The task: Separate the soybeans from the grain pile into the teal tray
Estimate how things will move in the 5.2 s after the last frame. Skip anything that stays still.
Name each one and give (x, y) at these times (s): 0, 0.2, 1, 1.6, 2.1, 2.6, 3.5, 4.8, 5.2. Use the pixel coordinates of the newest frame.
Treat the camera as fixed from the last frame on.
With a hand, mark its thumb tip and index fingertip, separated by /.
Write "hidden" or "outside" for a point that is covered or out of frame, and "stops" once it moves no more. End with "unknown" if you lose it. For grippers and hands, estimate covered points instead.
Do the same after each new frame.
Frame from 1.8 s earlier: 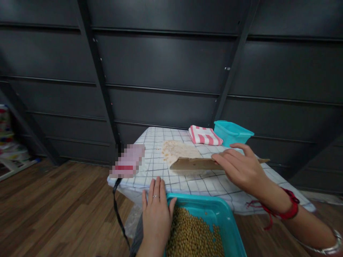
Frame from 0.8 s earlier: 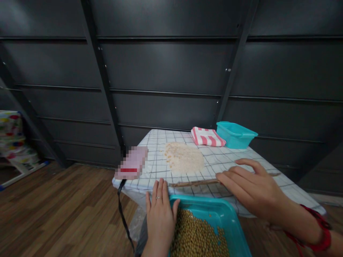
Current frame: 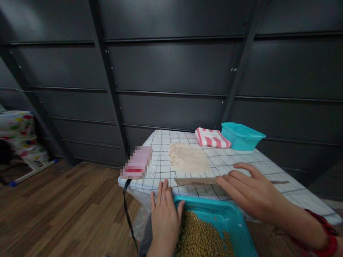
brown cardboard sheet: (218, 181) (211, 176) (216, 145) (210, 140) (216, 138) (213, 133) hidden (169, 146) (181, 145)
left hand: (179, 198)/(172, 187) (179, 198)/(172, 188) (180, 198)/(173, 187) (185, 199)/(177, 188) (188, 198)/(181, 188) (187, 198)/(180, 187) (181, 198)/(177, 187) (181, 197)/(176, 187) (179, 197)/(174, 186)
right hand: (230, 185)/(217, 182) (219, 183)/(209, 180) (233, 141)/(220, 141) (215, 138)/(205, 135) (218, 135)/(210, 132) (210, 128)/(205, 127) unknown

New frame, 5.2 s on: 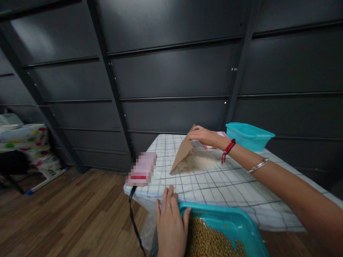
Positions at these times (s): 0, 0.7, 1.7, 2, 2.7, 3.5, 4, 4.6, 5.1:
brown cardboard sheet: (183, 151) (181, 151) (185, 158) (195, 154) (210, 157) (220, 166) (223, 167) (224, 170) (224, 167)
right hand: (194, 136)/(188, 143) (189, 138)/(185, 144) (196, 147)/(191, 150) (204, 145)/(199, 149) (221, 152)/(213, 154) (235, 163)/(224, 164) (242, 165)/(227, 165) (241, 168)/(227, 169) (240, 167)/(229, 166)

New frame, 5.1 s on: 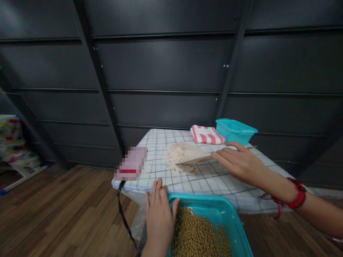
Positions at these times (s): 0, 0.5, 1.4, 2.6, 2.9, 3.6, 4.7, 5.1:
brown cardboard sheet: (209, 157) (211, 160) (214, 164) (217, 167) (217, 163) (221, 166) (224, 172) (225, 176)
right hand: (223, 157)/(213, 156) (230, 157)/(217, 158) (230, 162)/(220, 163) (236, 167)/(222, 168) (235, 164)/(224, 165) (238, 165)/(226, 166) (245, 168)/(230, 171) (240, 170)/(222, 172)

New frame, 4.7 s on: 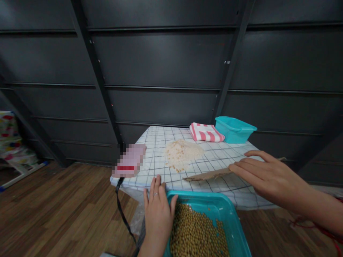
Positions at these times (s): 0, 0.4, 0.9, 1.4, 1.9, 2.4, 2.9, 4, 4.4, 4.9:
brown cardboard sheet: (225, 171) (225, 175) (228, 184) (238, 178) (215, 160) (195, 160) (196, 158) (202, 165) (202, 169) (199, 168)
right hand: (247, 168)/(231, 170) (242, 170)/(223, 171) (246, 176)/(228, 189) (257, 174)/(236, 177) (223, 156)/(212, 156) (198, 157)/(192, 157) (200, 156)/(193, 154) (212, 165)/(203, 163) (213, 167)/(204, 167) (209, 167)/(200, 166)

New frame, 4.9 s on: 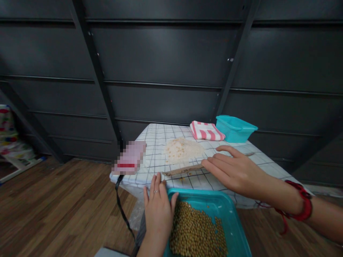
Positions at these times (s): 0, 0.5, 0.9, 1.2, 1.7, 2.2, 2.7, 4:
brown cardboard sheet: (203, 166) (202, 168) (209, 167) (213, 171) (219, 174) (227, 166) (233, 171) (214, 167)
right hand: (213, 165)/(203, 164) (213, 167)/(204, 166) (224, 166)/(213, 167) (227, 168)/(216, 170) (236, 170)/(222, 172) (243, 164)/(228, 164) (255, 169)/(236, 170) (228, 164)/(217, 166)

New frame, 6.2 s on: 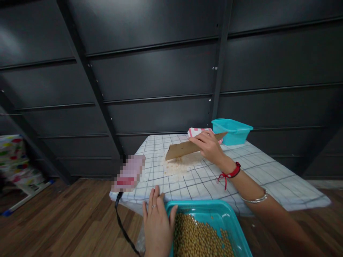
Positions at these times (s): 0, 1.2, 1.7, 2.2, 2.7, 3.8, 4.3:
brown cardboard sheet: (192, 147) (194, 150) (195, 152) (192, 159) (205, 152) (219, 162) (219, 164)
right hand: (200, 142)/(189, 141) (199, 146)/(189, 147) (199, 149)/(190, 150) (202, 153)/(191, 156) (220, 148)/(203, 149) (232, 157)/(214, 157) (233, 161)/(217, 160)

